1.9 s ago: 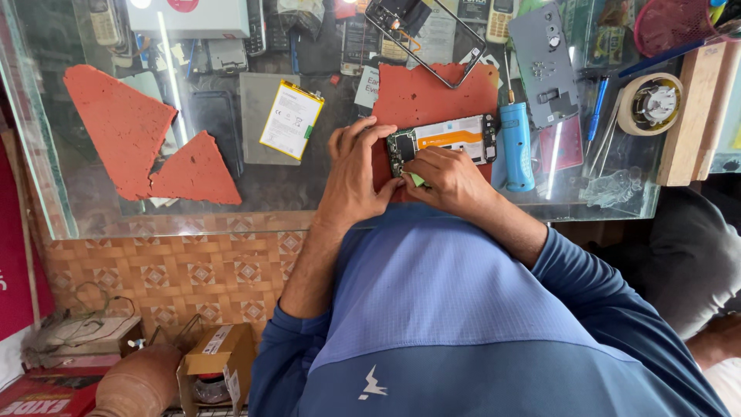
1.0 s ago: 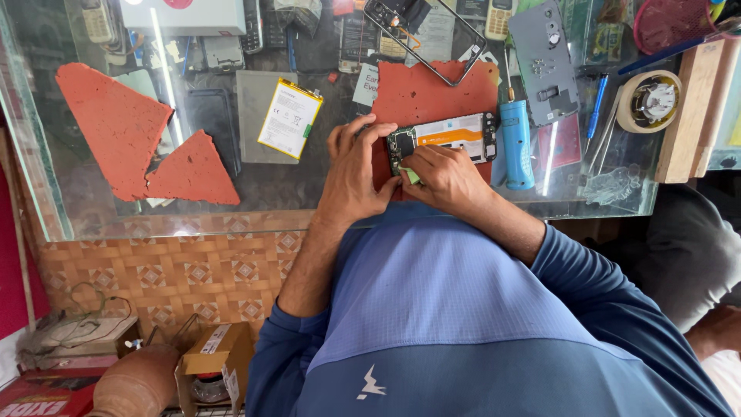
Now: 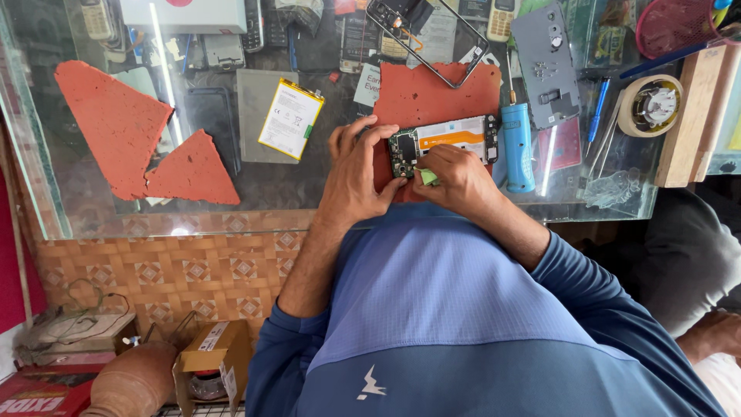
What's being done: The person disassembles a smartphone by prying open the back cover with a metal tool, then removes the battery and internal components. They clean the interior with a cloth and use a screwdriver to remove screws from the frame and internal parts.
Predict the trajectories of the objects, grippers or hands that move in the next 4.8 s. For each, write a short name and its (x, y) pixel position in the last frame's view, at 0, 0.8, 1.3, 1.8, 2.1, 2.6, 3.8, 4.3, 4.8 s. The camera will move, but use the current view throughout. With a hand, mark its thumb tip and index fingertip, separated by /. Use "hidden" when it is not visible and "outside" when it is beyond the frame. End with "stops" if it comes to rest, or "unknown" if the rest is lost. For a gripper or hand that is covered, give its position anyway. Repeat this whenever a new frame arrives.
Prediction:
opened smartphone body with orange flex cable: (443, 142) (444, 142) (387, 142) (374, 140) (374, 136) (343, 120) (338, 124) stops
green cleaning cloth: (427, 176) (425, 174) (586, 119) (618, 154) stops
blue electric tool with metal tip: (516, 139) (516, 139) (516, 139) (512, 127) (491, 96) (485, 42) (502, 201) (491, 202) (489, 202)
phone mid-frame: (426, 35) (426, 35) (426, 35) (426, 35) (426, 35) (431, 26) (390, 106) stops
white and yellow phone battery: (291, 119) (291, 119) (291, 119) (291, 119) (304, 119) (273, 100) (263, 102) stops
left hand: (401, 181)/(392, 129) (401, 181)/(391, 130) (343, 163)/(336, 117) (365, 171)/(352, 106) (440, 169)/(421, 112) (396, 157)/(396, 122) (452, 151)/(457, 119) (447, 150)/(454, 127) (456, 154)/(459, 130)
right hand: (417, 178)/(421, 167) (414, 177)/(421, 167) (574, 110)/(576, 109) (498, 140)/(525, 123) (465, 101)/(498, 67) (451, 73)/(490, 23) (493, 215)/(500, 179) (482, 221)/(493, 181) (482, 220)/(493, 184)

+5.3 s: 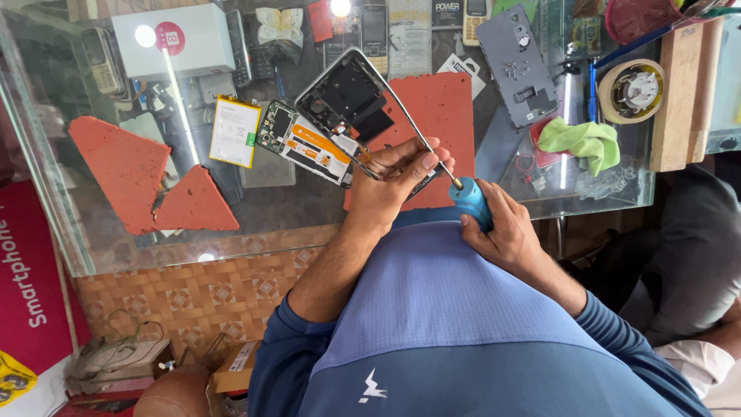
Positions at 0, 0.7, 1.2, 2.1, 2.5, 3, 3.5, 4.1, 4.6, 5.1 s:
blue electric tool with metal tip: (469, 199) (474, 199) (476, 204) (472, 179) (468, 180) (458, 189) stops
phone mid-frame: (366, 120) (370, 125) (358, 129) (391, 146) (384, 161) (367, 137) (373, 138) (374, 142) stops
left hand: (431, 160)/(435, 141) (423, 165)/(439, 135) (425, 164)/(428, 133) (411, 153)/(429, 139) (425, 172)/(428, 158) (406, 137)/(407, 125) (409, 141)/(410, 130) (411, 141)/(414, 135) stops
right hand: (465, 218)/(473, 178) (469, 215)/(474, 180) (473, 224)/(479, 186) (448, 195)/(445, 173) (446, 195)/(440, 176) (452, 205)/(463, 162) stops

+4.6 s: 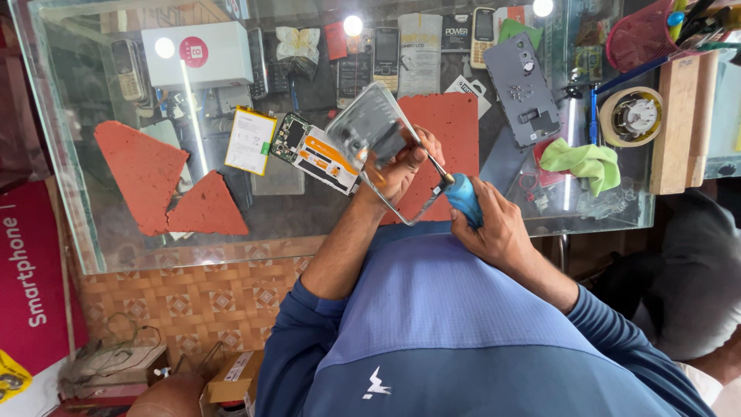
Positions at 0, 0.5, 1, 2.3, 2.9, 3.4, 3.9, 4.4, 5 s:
phone mid-frame: (386, 152) (384, 153) (384, 152) (378, 144) (400, 174) (391, 171) (389, 172) (385, 170) (394, 178)
left hand: (424, 154)/(424, 147) (424, 153)/(427, 149) (423, 150)/(426, 151) (410, 143)/(416, 138) (412, 165)/(420, 158) (389, 174)/(408, 154) (400, 153)/(406, 151) (406, 153)/(405, 145) (405, 184)/(415, 164)

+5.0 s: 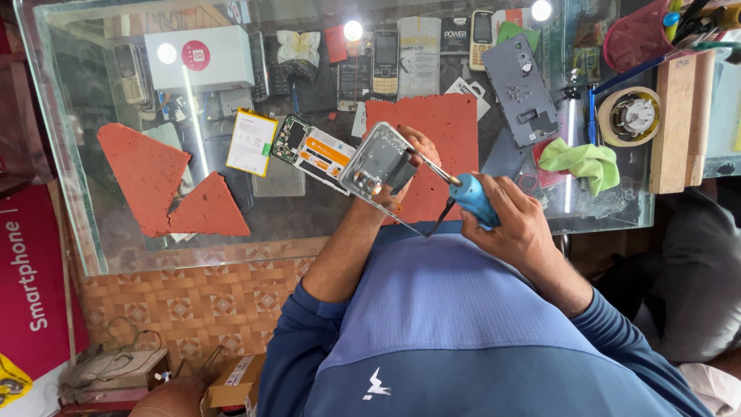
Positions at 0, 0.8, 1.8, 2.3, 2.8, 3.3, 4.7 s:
blue electric tool with metal tip: (471, 196) (467, 196) (480, 176) (461, 176) stops
phone mid-frame: (394, 177) (398, 178) (417, 156) (406, 147) (404, 144) (403, 145) (407, 149)
left hand: (405, 183)/(415, 163) (411, 173)/(419, 160) (347, 119)/(388, 99) (409, 126)/(414, 112) (420, 128)/(416, 115) stops
right hand: (469, 212)/(472, 173) (464, 209)/(471, 172) (466, 182)/(468, 165) (454, 191)/(466, 157) (458, 194)/(469, 164) stops

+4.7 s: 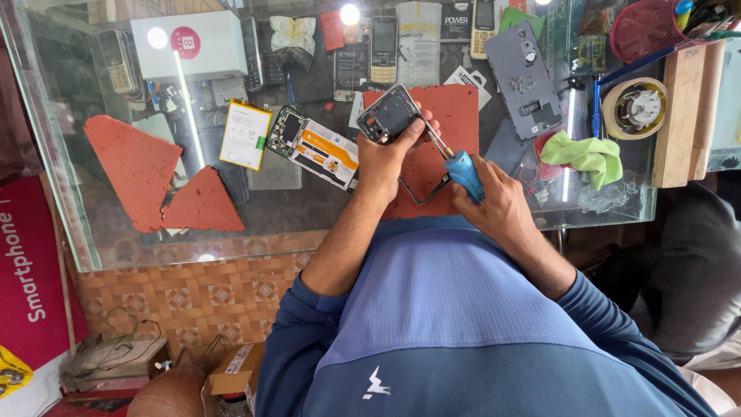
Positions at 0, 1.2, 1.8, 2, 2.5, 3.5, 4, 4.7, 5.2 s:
blue electric tool with metal tip: (463, 173) (461, 168) (461, 166) (462, 167) (461, 169) (467, 165) (480, 160) (492, 149) (495, 149)
phone mid-frame: (405, 142) (407, 144) (410, 144) (413, 145) (410, 145) (413, 155) (414, 160) (410, 162) (408, 165)
left hand: (420, 123)/(418, 107) (418, 117)/(414, 108) (413, 116)/(402, 85) (413, 120)/(404, 87) (417, 117)/(408, 91) (421, 116)/(421, 101) (424, 123)/(426, 105) (428, 126)/(430, 107) (429, 127)/(432, 112)
right hand: (458, 187)/(471, 155) (455, 183)/(466, 152) (455, 181)/(465, 150) (454, 181)/(465, 152) (454, 183)/(466, 152) (460, 179)/(473, 145) (477, 170)/(487, 133) (492, 159)/(500, 123) (494, 161)/(502, 125)

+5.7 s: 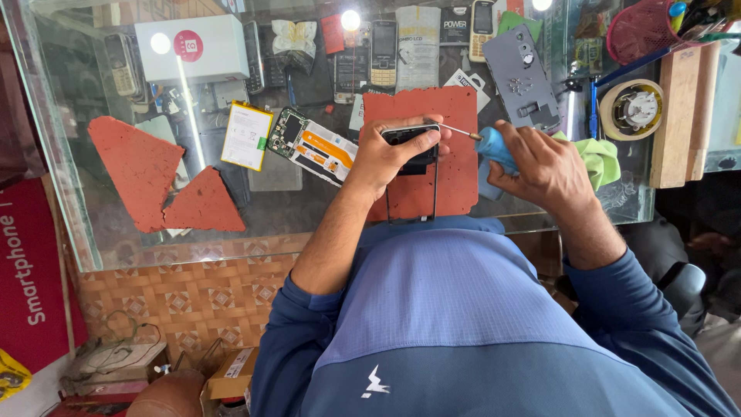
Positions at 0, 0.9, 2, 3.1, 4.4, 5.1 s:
blue electric tool with metal tip: (494, 147) (490, 154) (485, 155) (482, 159) (476, 161) (469, 181)
left hand: (435, 134)/(439, 118) (434, 135)/(444, 125) (449, 140)/(458, 142) (449, 147)/(457, 139) (448, 144)/(453, 133) (387, 92)/(436, 114)
right hand: (492, 159)/(503, 122) (488, 166)/(495, 128) (482, 164)/(489, 126) (478, 171)/(485, 133) (477, 177)/(477, 136) (471, 179)/(450, 177)

